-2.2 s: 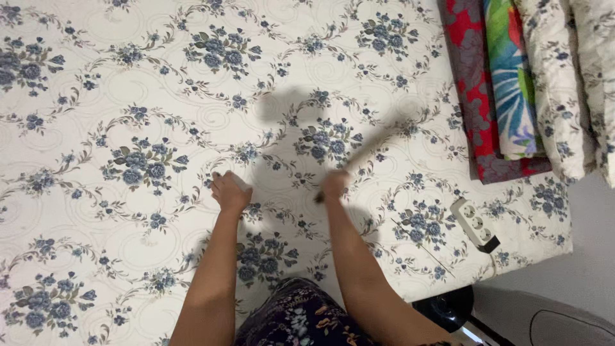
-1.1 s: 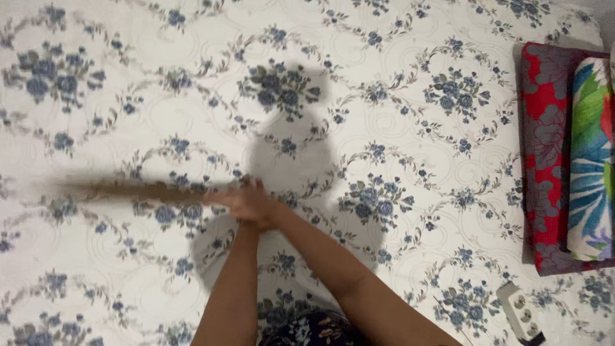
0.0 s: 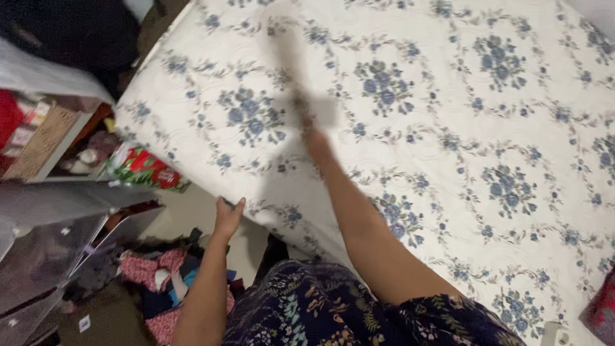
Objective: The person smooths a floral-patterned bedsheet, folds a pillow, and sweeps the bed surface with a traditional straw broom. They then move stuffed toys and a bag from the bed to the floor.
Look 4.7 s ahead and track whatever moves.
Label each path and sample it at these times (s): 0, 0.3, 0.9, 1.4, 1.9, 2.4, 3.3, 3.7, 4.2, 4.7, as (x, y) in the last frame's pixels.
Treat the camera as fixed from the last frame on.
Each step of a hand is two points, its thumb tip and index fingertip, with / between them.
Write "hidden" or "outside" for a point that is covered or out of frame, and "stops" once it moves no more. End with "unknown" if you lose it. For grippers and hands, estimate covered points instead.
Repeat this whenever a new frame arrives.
straw broom: (296, 86) (259, 171) (438, 292) (442, 321) (487, 242) (459, 213) (427, 218) (424, 205) (506, 257) (501, 280)
white power strip: (556, 335) (556, 335) (556, 335) (556, 335) (556, 335) (556, 335) outside outside stops
left hand: (247, 202)/(220, 194) (255, 233)/(246, 234) (320, 203)/(312, 197) (367, 235)/(362, 225) (444, 277)/(438, 263) (427, 251)/(439, 232) (427, 304)/(434, 287) (390, 249)/(382, 231) (404, 255)/(399, 244) (395, 248)/(391, 230)
right hand: (308, 143)/(310, 141) (298, 217)/(294, 199) (377, 304)/(391, 301) (380, 332)/(399, 337) (424, 291)/(448, 288) (455, 299)/(486, 313) outside (467, 301)/(483, 297) (463, 242)/(457, 250) (474, 258)/(464, 262)

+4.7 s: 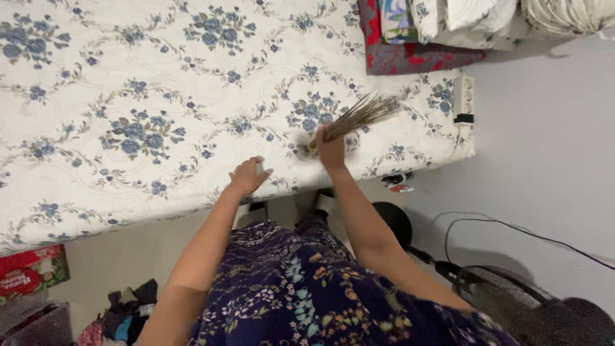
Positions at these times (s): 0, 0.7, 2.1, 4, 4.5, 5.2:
straw broom: (351, 122) (339, 78) (115, 227) outside stops
black fabric bag: hidden hidden hidden outside outside (19, 197)
left hand: (271, 174)/(260, 162) (217, 172)/(252, 153) (159, 314)/(166, 306) outside (3, 266)/outside outside
right hand: (320, 125)/(320, 134) (290, 117)/(287, 124) (199, 216)/(191, 202) outside outside (10, 219)/(18, 225)

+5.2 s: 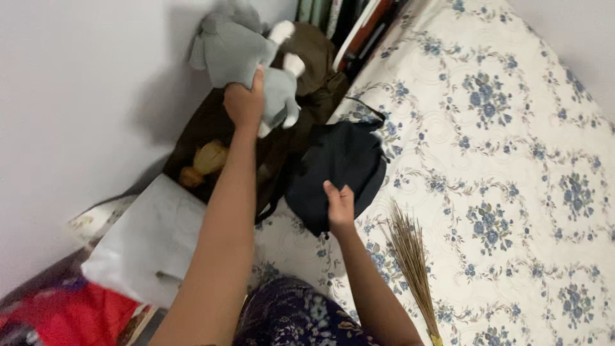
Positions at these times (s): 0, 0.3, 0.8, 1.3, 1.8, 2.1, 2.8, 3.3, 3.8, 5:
black fabric bag: (336, 171) (332, 174) (339, 185) (336, 216) outside (318, 285) (287, 158) (270, 154) (255, 169) (255, 169)
gray plush toy: (245, 67) (258, 85) (384, 82) stops
small doll in yellow: (204, 161) (204, 161) (212, 168) (335, 86) stops
white plastic bag: (149, 245) (149, 245) (149, 245) (149, 245) (225, 241) (244, 218) (251, 178) (236, 170) (213, 152) (228, 217)
left hand: (261, 72)/(247, 83) (255, 101)/(246, 101) (210, 176)/(194, 155) (244, 171)/(251, 162) (216, 227)/(182, 226) (238, 177)/(229, 172) (246, 156)/(235, 149) (230, 144)/(236, 137) (161, 213)/(120, 212) (254, 243)/(246, 232)
right hand: (328, 183)/(323, 187) (321, 188)/(314, 192) (331, 188)/(323, 184) (339, 193)/(334, 191) (324, 171)/(323, 167) (312, 169)/(312, 170) (274, 121)/(280, 100) (281, 119)/(285, 92) (255, 176)/(261, 153) (370, 243)/(397, 237)

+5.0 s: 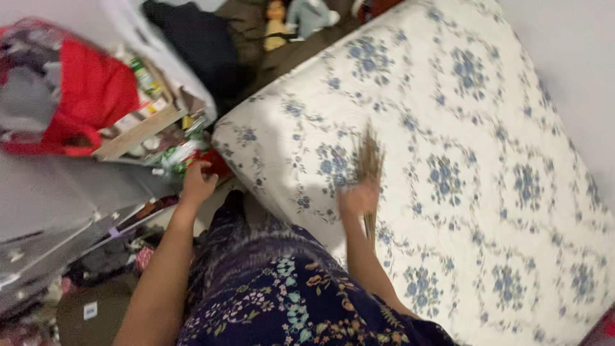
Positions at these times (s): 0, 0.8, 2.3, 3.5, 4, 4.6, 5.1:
straw broom: (369, 187) (300, 154) (358, 122) (358, 122) (358, 122) (349, 177) (394, 335)
left hand: (216, 173)/(208, 163) (209, 128)/(206, 126) (176, 145)/(182, 146) (173, 131)/(170, 130) (187, 147)/(182, 144) (251, 222)/(253, 208) (267, 224)/(271, 215)
right hand: (333, 187)/(360, 182) (307, 192)/(309, 187) (259, 88)/(263, 75) (219, 95)/(227, 80) (174, 139)/(173, 123) (313, 227)/(336, 226) outside

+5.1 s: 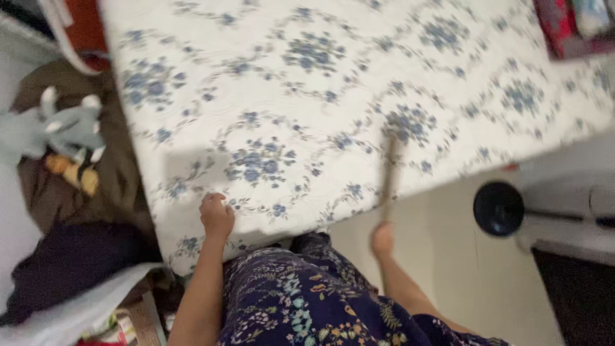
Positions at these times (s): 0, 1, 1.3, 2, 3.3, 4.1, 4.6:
straw broom: (390, 178) (437, 139) (510, 154) (494, 43) (532, 101) (546, 111) (546, 111)
left hand: (229, 208)/(224, 199) (369, 158)/(368, 146) (379, 135)/(376, 124) (428, 93)/(414, 91) (393, 120)/(385, 115) (394, 94)/(388, 91) (395, 91)/(388, 88)
right hand: (376, 218)/(378, 219) (421, 190)/(416, 190) (467, 182)/(457, 189) (460, 114)/(457, 115) (491, 138)/(497, 141) (450, 105)/(457, 89) (449, 104)/(456, 87)

